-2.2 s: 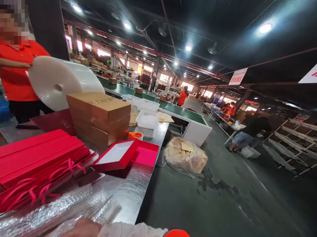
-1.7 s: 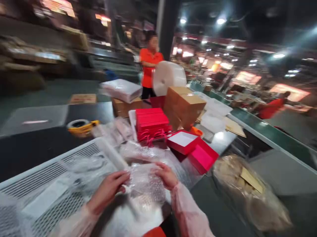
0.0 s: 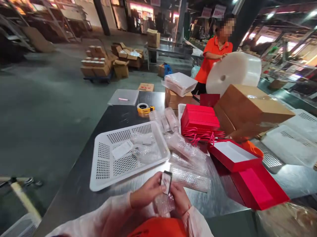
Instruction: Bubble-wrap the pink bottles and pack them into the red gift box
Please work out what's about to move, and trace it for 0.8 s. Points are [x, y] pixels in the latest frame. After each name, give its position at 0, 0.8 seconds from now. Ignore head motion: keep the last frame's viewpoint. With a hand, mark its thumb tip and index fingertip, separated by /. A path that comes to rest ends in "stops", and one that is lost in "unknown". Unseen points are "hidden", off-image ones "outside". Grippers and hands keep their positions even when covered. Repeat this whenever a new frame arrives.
small bubble-wrap pouch: [164, 203] [160, 188]
left hand: [166, 182]/[167, 176] [150, 180]/[157, 172]
right hand: [169, 182]/[167, 188] [166, 202]/[163, 190]

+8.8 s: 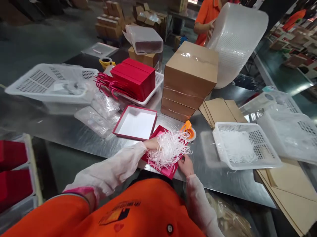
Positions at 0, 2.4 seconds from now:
red gift box base: [161, 155] [166, 151]
right hand: [179, 159]/[179, 156] [169, 163]/[168, 165]

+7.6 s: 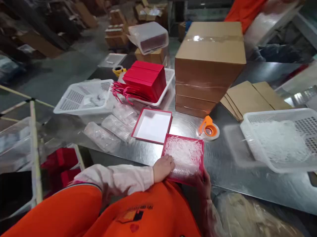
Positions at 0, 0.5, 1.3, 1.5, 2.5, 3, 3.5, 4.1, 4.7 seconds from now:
red gift box base: [183, 160] [180, 164] [177, 169] [178, 161] [176, 158] stops
bubble-wrapped pink bottle: [183, 172] [171, 170] stops
bubble-wrapped pink bottle: [117, 128] [107, 123] [175, 146] [178, 158] [178, 155] [168, 155] [170, 153] [172, 157] [172, 157]
bubble-wrapped pink bottle: [101, 137] [101, 137] [101, 137] [101, 137] [101, 137] [97, 132] [134, 129] [186, 148] [187, 146]
left hand: [170, 167]/[172, 165] [123, 124]/[121, 124] [162, 158]/[168, 137] [172, 162]/[186, 151] [170, 157]/[173, 144] [105, 124]/[94, 128] [125, 141]/[122, 126] [175, 155]/[185, 141] unknown

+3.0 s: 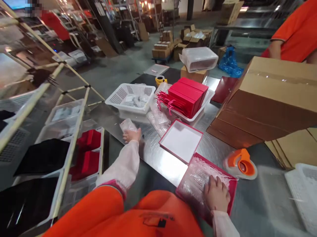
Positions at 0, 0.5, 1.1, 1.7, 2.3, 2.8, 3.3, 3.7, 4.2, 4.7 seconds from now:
bubble-wrapped pink bottle: [130, 131] [161, 138] [211, 179] [212, 177] [213, 174] [213, 170] [211, 171] [211, 176] [208, 176] [208, 174]
left hand: [143, 129]/[134, 129] [159, 152]/[159, 136] [203, 185]/[217, 173] unknown
right hand: [209, 184]/[211, 177] [210, 195]/[215, 187] [210, 203]/[210, 193] [210, 204]/[208, 195] [213, 197]/[209, 188] [211, 188]/[206, 178] [211, 197]/[208, 184] [209, 199]/[206, 188] [204, 192]/[215, 176] [203, 191]/[215, 175]

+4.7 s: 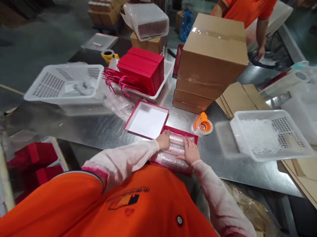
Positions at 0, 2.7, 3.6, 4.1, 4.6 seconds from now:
small bubble-wrap pouch: hidden [126, 131] [137, 154] [136, 154] [174, 131]
left hand: [167, 143]/[169, 132] [126, 122]/[136, 120] [136, 150]/[146, 145] [141, 151]/[150, 153] [173, 136]/[177, 129]
right hand: [176, 154]/[184, 138] [134, 121]/[139, 122] unknown

